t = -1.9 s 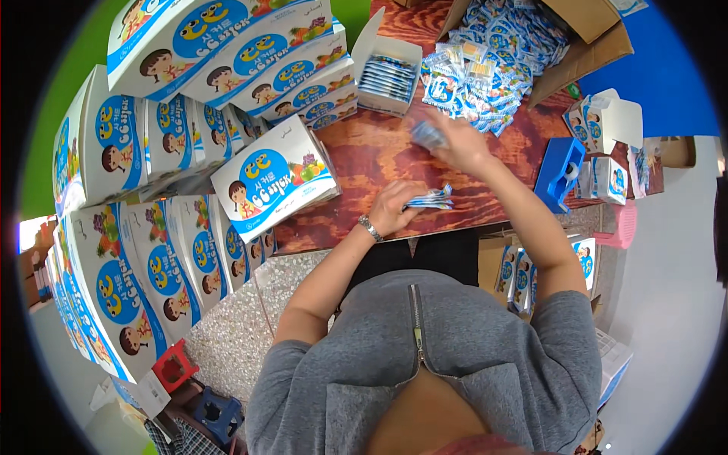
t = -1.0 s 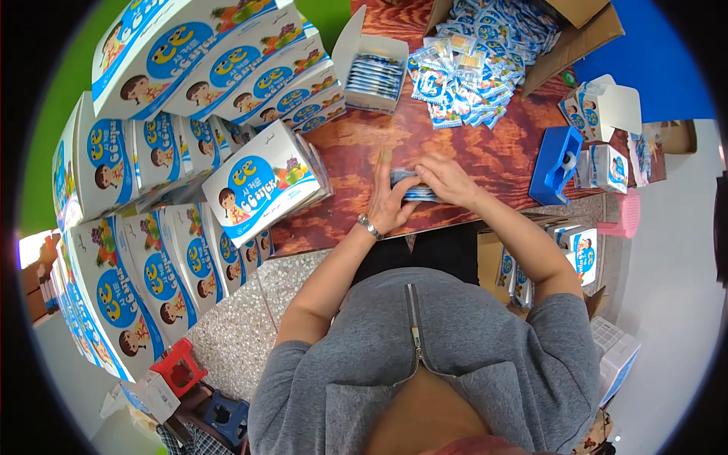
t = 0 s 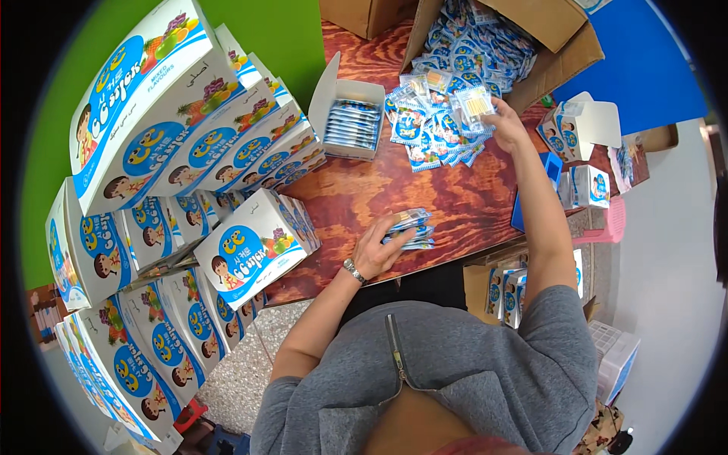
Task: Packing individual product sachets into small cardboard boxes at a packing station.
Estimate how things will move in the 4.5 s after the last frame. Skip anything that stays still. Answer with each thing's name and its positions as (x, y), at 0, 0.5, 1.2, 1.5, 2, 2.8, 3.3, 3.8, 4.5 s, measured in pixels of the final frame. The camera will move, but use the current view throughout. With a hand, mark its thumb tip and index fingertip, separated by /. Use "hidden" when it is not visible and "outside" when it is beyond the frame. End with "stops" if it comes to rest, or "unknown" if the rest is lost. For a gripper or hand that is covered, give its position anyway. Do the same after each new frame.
handful of blue and white sachets: (473, 107) (454, 123) (475, 93) (447, 98) (476, 123) (430, 78) (456, 84) (424, 115) (409, 163)
right hand: (480, 118)/(480, 98) (455, 131)/(470, 112) (475, 94)/(479, 83) (457, 99)/(450, 83) (480, 124)/(485, 100) (435, 78)/(442, 63) (457, 91)/(462, 74) (416, 117)/(421, 109) (416, 164)/(416, 140)

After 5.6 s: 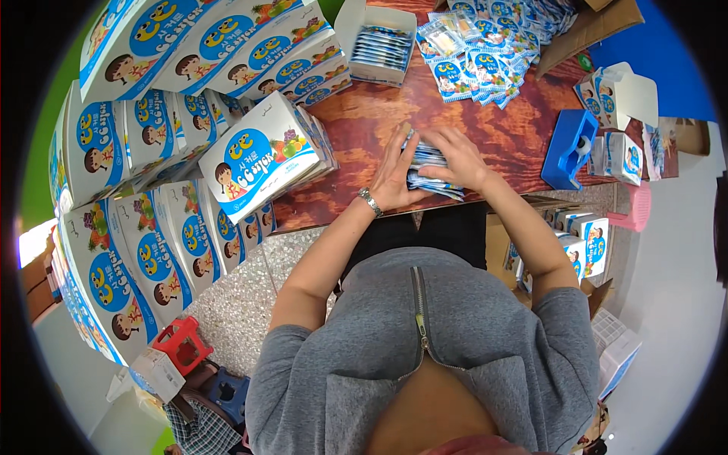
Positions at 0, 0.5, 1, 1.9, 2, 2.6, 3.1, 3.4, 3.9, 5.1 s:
small printed cardboard box: (380, 44) (380, 44) (371, 42) (402, 107) (401, 107) (402, 105) (404, 105) (406, 104) (411, 113) (428, 154)
stack of blue and white sachets: (430, 168) (423, 161) (428, 160) (397, 105) (396, 105) (401, 111) (404, 99) (411, 103) (412, 114) hidden
left hand: (429, 190)/(418, 132) (421, 184)/(413, 129) (401, 76)/(398, 61) (409, 161)/(407, 149) (408, 160)/(407, 147) (410, 146)/(409, 127) (432, 150)/(432, 112) (445, 148)/(431, 105) (449, 157)/(441, 108) (426, 183)/(454, 162)
right hand: (422, 172)/(421, 131) (428, 187)/(418, 132) (447, 180)/(433, 137) (406, 129)/(404, 88) (406, 129)/(405, 88) (407, 124)/(401, 86) (414, 143)/(401, 107) (441, 88)/(435, 67) (441, 132)/(437, 112) (417, 151)/(390, 143)

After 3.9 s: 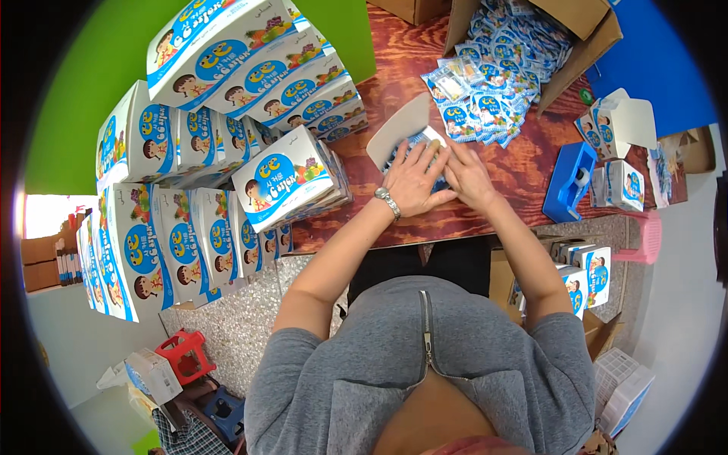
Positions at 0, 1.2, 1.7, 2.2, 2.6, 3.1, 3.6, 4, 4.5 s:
small printed cardboard box: (416, 152) (431, 190) (428, 191) (424, 188) stops
left hand: (451, 193)/(443, 148) (431, 218)/(457, 198) (408, 217)/(388, 187) (413, 225)/(412, 173) (415, 224)/(416, 182) (414, 221)/(420, 184) (416, 225)/(432, 201) (408, 230)/(386, 181) (418, 227)/(386, 191)
right hand: (445, 170)/(441, 152) (421, 187)/(398, 180) (421, 193)/(397, 181) (425, 218)/(405, 190) (435, 217)/(416, 190) (443, 211)/(420, 191) (444, 221)/(418, 198) (439, 210)/(417, 195) (424, 214)/(402, 201)

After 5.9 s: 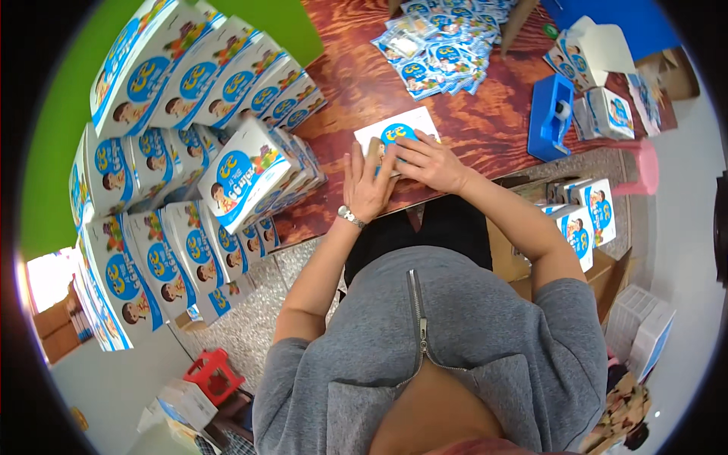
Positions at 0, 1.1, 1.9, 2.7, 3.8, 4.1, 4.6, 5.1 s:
small printed cardboard box: (397, 141) (400, 141) (399, 144) (399, 145) (411, 150) (589, 108) (653, 123) (611, 96)
left hand: (390, 174)/(376, 146) (385, 176)/(408, 162) (395, 176)/(406, 158) (398, 177)/(406, 161) (406, 188)/(400, 162) (405, 185)/(406, 160) (394, 194)/(400, 175) (393, 199)/(403, 180)
right hand: (406, 170)/(389, 159) (536, 151)/(532, 155) (413, 175)/(413, 174) (409, 173)/(411, 149) (419, 184)/(398, 133) (581, 135)/(590, 86) (639, 133)/(662, 122) (610, 67)/(612, 70)

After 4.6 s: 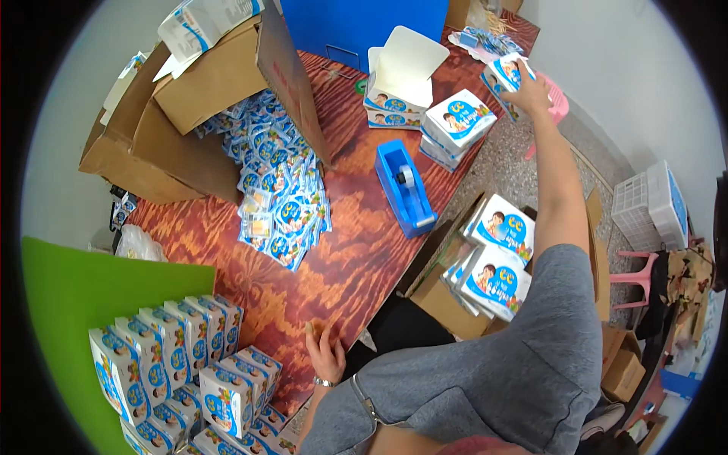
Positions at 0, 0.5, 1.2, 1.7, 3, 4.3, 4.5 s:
small printed cardboard box: (508, 74) (454, 93) hidden hidden hidden hidden hidden
small printed cardboard box: (402, 77) (396, 79) (284, 240) (246, 318) stops
stack of blue and white sachets: hidden hidden hidden hidden (303, 240) (327, 305) (337, 305)
left hand: (335, 340)/(327, 328) (337, 343)/(334, 327) (345, 329)/(337, 320) (303, 335)/(295, 321) (360, 322)/(343, 308) (341, 312)/(308, 297) (344, 315)/(320, 300)
right hand: (505, 96)/(518, 60) (431, 67)/(437, 65) (346, 261)/(336, 260) (279, 248)/(266, 234) (302, 243)/(296, 214) (343, 308)/(313, 298) (351, 309)/(323, 292)

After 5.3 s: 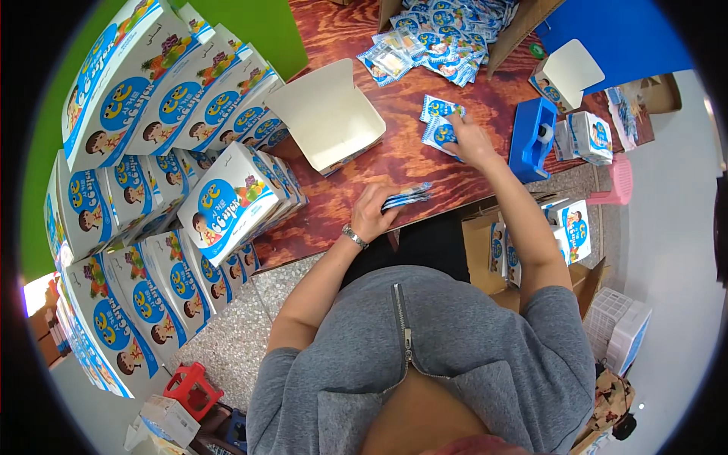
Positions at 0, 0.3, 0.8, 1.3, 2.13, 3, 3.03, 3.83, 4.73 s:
handful of blue and white sachets: (442, 135) (437, 128) (418, 104) (379, 66) (409, 129) hidden hidden hidden hidden
handful of blue and white sachets: hidden hidden hidden hidden (393, 49) (393, 47) (389, 48) (414, 120) (397, 66)
right hand: (446, 144)/(448, 120) (444, 143)/(444, 114) (421, 121)/(423, 99) (393, 87)/(391, 59) (415, 151)/(411, 126) (390, 68)/(387, 43) (387, 70)/(384, 45) (415, 121)/(438, 94) (386, 75)/(397, 55)

